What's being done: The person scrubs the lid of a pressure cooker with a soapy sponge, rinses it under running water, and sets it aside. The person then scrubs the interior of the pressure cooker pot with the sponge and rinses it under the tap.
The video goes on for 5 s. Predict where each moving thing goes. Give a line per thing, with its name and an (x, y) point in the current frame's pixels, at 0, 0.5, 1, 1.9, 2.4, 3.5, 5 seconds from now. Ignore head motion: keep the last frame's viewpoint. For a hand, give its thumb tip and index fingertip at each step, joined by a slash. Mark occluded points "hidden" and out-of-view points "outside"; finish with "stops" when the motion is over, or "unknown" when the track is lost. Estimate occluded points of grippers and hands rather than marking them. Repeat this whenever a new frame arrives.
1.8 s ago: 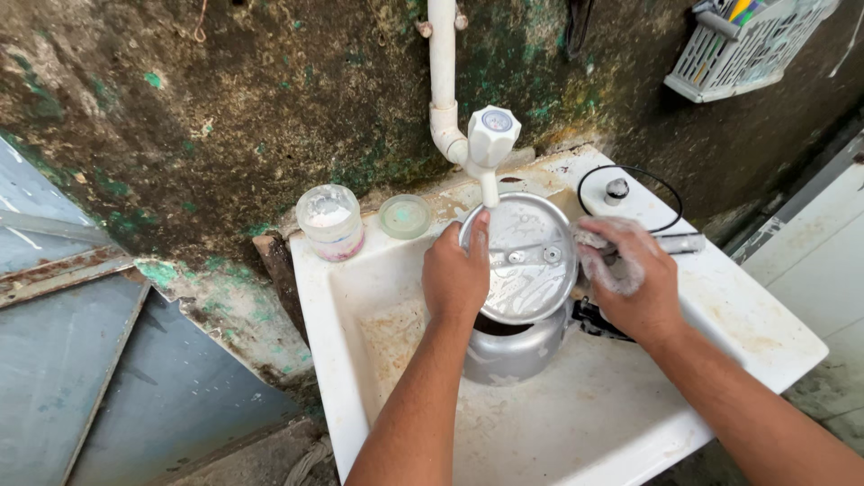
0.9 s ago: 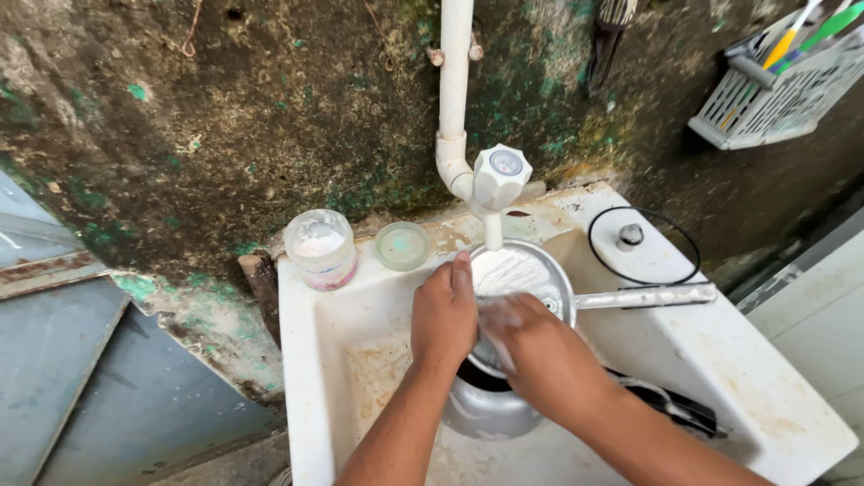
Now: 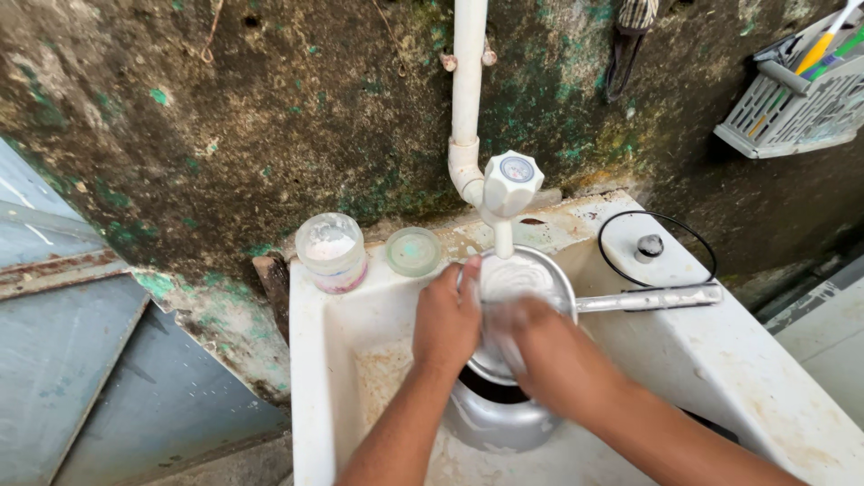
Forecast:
metal pressure cooker lid with long handle: (524, 293) (522, 298) (516, 307) stops
soapy grey scrubbing sponge: (497, 331) (498, 338) (521, 342) (494, 351) (533, 353) (703, 291) (606, 316)
left hand: (475, 259)/(472, 283) (466, 256)/(469, 290) (460, 253)/(468, 279) (458, 245)/(470, 262) (467, 250)/(475, 278) (484, 261)/(480, 276) (490, 262)/(485, 278)
right hand: (521, 355)/(498, 334) (536, 376)/(493, 338) (536, 359)/(505, 331) (519, 372)/(496, 345) (546, 369)/(505, 333) (703, 304)/(719, 274) (606, 337)/(601, 316)

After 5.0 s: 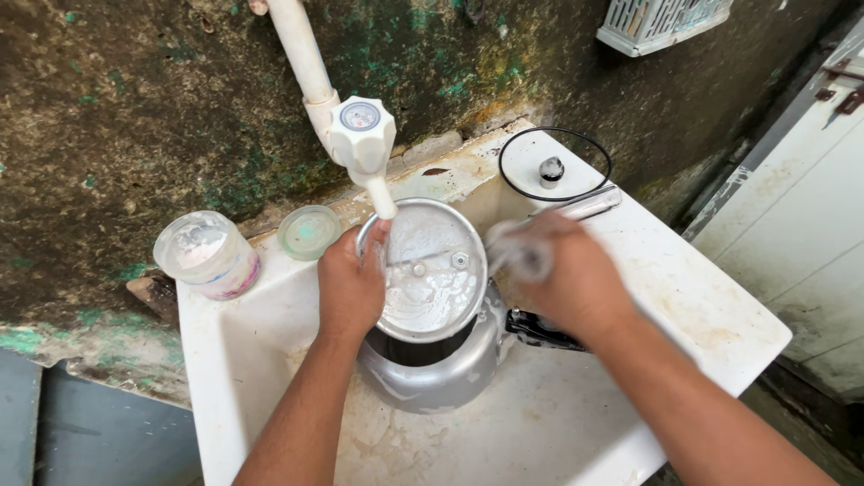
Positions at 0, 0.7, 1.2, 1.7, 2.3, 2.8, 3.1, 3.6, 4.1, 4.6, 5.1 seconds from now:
metal pressure cooker lid with long handle: (425, 270) (429, 270) (430, 275) (430, 281) (417, 304) (418, 305) (415, 308) (417, 304) (420, 306) (420, 310) (416, 315)
soapy grey scrubbing sponge: (513, 251) (533, 239) (552, 288) (571, 294) (455, 220) (439, 221) (406, 239) (432, 255) (429, 246) (427, 252) (431, 254)
left hand: (385, 224)/(389, 242) (417, 237)/(394, 241) (415, 264)/(396, 264) (368, 244)/(406, 243) (380, 239)/(396, 247) (367, 236)/(389, 254) (362, 240)/(387, 251) (362, 241)/(385, 250) (368, 241)/(389, 248) (367, 246)/(387, 257) (367, 248)/(384, 262)
right hand: (517, 272)/(509, 252) (543, 241)/(530, 232) (552, 304)/(544, 277) (580, 308)/(574, 268) (469, 222)/(463, 224) (455, 237)/(447, 216) (425, 256)/(404, 228) (430, 255)/(420, 246) (420, 253)/(408, 228) (421, 265)/(401, 245) (420, 267)/(402, 248)

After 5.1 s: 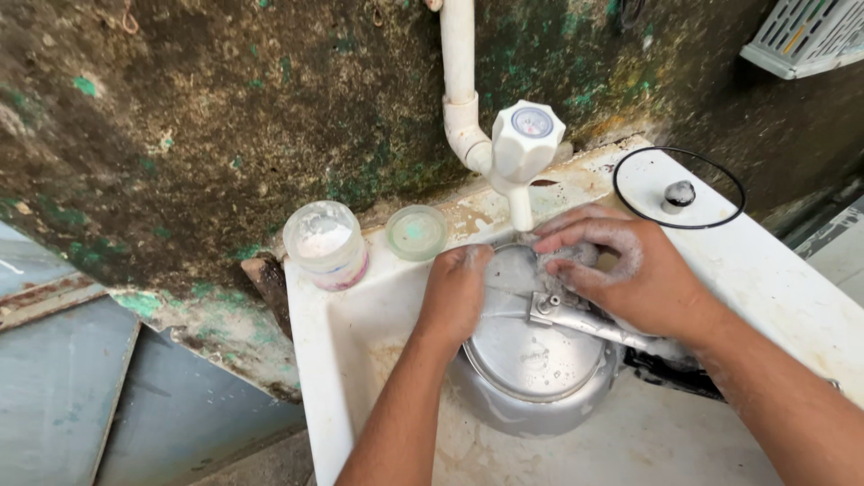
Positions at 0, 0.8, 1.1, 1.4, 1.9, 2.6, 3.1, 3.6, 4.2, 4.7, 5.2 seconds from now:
metal pressure cooker lid with long handle: (531, 324) (533, 324) (534, 323) (537, 322) (540, 320) (540, 321) (538, 319) (523, 299) (509, 272) (512, 262) (515, 262)
soapy grey scrubbing sponge: (572, 263) (565, 257) (569, 254) (570, 260) (576, 256) (573, 257) (574, 257) (541, 256) (492, 312) (495, 306) (498, 305)
left hand: (486, 248)/(498, 264) (485, 245)/(495, 266) (485, 247)/(499, 269) (486, 246)/(500, 265) (489, 245)/(500, 267) (488, 247)/(500, 265) (483, 245)/(500, 263) (465, 233)/(481, 238) (467, 232)/(484, 254) (468, 229)/(488, 244) (471, 228)/(491, 248)
right hand: (557, 276)/(539, 253) (558, 274)/(539, 252) (557, 271)/(540, 250) (561, 273)/(541, 253) (564, 272)/(545, 254) (561, 272)/(541, 250) (562, 267)/(545, 243) (563, 269)/(541, 233) (528, 333)/(495, 309) (537, 325)/(506, 303) (541, 327)/(511, 304)

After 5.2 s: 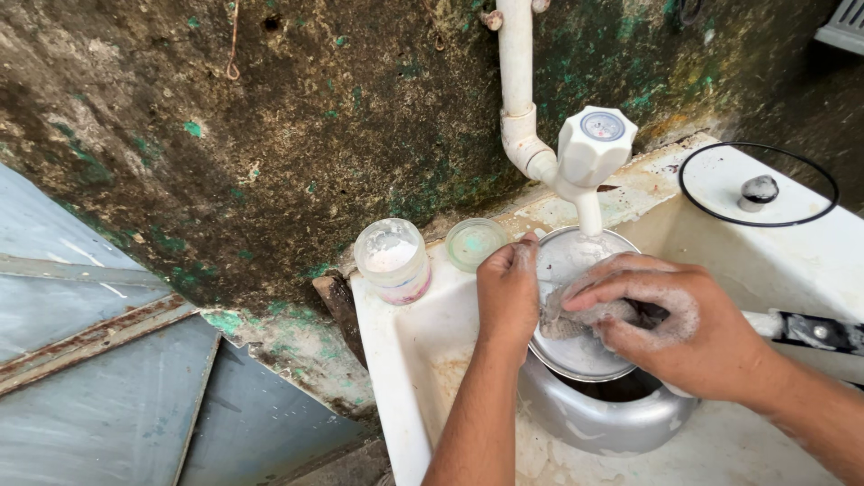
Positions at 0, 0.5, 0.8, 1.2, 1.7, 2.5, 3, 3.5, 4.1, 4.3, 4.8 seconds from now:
metal pressure cooker lid with long handle: (578, 270) (573, 268) (576, 266) (577, 267) (580, 321) (592, 306) (587, 305) (586, 303) (590, 305) (598, 305) (591, 324)
soapy grey scrubbing sponge: (567, 313) (567, 316) (568, 317) (571, 316) (596, 307) (635, 254) (637, 254) (622, 262) (642, 273) (639, 229) (559, 261)
right hand: (615, 336)/(581, 312) (615, 336)/(582, 314) (615, 336)/(581, 312) (615, 335)/(581, 312) (623, 308)/(599, 283) (647, 260)/(631, 236) (637, 284)/(616, 235) (635, 287)/(623, 251) (648, 274)/(631, 256) (642, 245)/(629, 219) (615, 286)/(563, 272)

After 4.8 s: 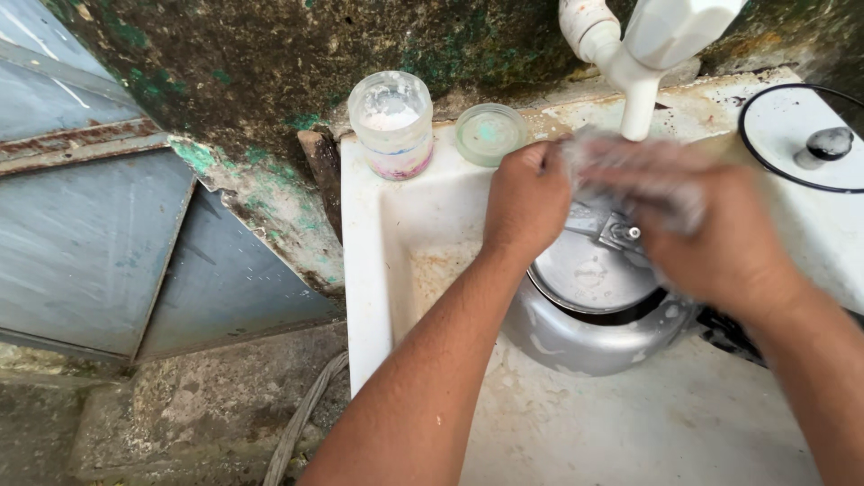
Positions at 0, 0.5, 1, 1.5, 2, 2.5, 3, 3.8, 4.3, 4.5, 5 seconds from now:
metal pressure cooker lid with long handle: (601, 246) (610, 230) (608, 228) (606, 219) (617, 217) (591, 235) (544, 223) (615, 228) (621, 228) (615, 230) (616, 236)
soapy grey scrubbing sponge: (594, 162) (675, 227) (823, 320) (605, 292) (796, 232) hidden hidden (861, 153) hidden hidden hidden
small metal and black pressure cooker whistle weight: (826, 146) (826, 146) (826, 146) (826, 146) (826, 146) (826, 146) (826, 146) (835, 138) (840, 132) (827, 133) (742, 156)
left hand: (564, 138)/(576, 159) (567, 137)/(568, 161) (567, 134)/(566, 162) (572, 138)/(570, 161) (580, 134)/(578, 161) (531, 152)/(542, 196) (495, 154)/(506, 198) (543, 122)/(557, 180) (609, 136)/(589, 146) (602, 156)/(584, 142) (602, 154)/(586, 164)
right hand: (649, 204)/(596, 175) (703, 284)/(677, 252) (821, 357)/(804, 304) (635, 349)/(577, 298) (863, 257)/(813, 208) (666, 197)/(651, 207) (585, 264)/(608, 267) (835, 175)/(814, 161) outside (818, 148)/(829, 121) (771, 130)/(765, 140)

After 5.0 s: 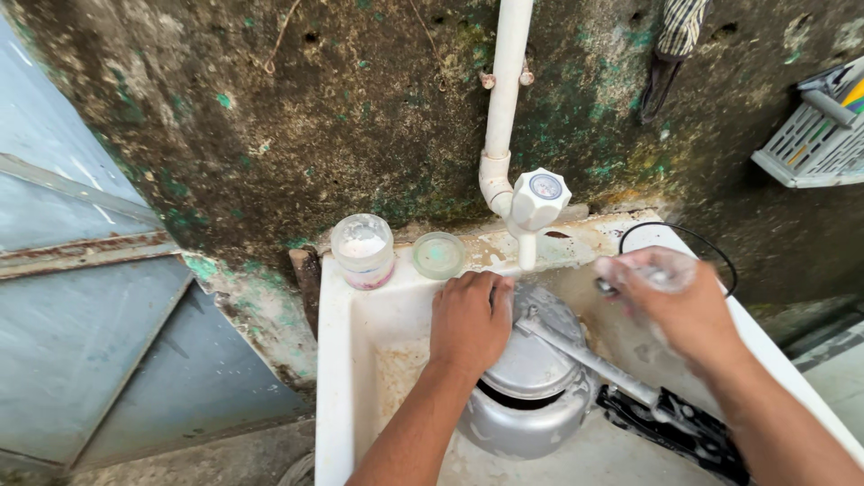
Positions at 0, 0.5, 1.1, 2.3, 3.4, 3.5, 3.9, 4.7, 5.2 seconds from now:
metal pressure cooker lid with long handle: (535, 340) (544, 367) stops
small metal and black pressure cooker whistle weight: (607, 285) (558, 291) (546, 301) (529, 299) stops
left hand: (507, 284)/(500, 289) (568, 296)/(563, 281) (532, 276)/(545, 294) (502, 265)/(525, 294) (503, 266)/(524, 292) (502, 266)/(523, 292) (505, 265)/(520, 289) (506, 265)/(524, 293) (508, 264)/(530, 290)
right hand: (610, 273)/(613, 277) (578, 269)/(574, 293) (574, 299)/(569, 299) (550, 318)/(547, 288) (543, 317)/(542, 296) (541, 318)/(540, 294) (546, 313)/(541, 293) (543, 318)/(544, 285) (549, 312)/(541, 286)

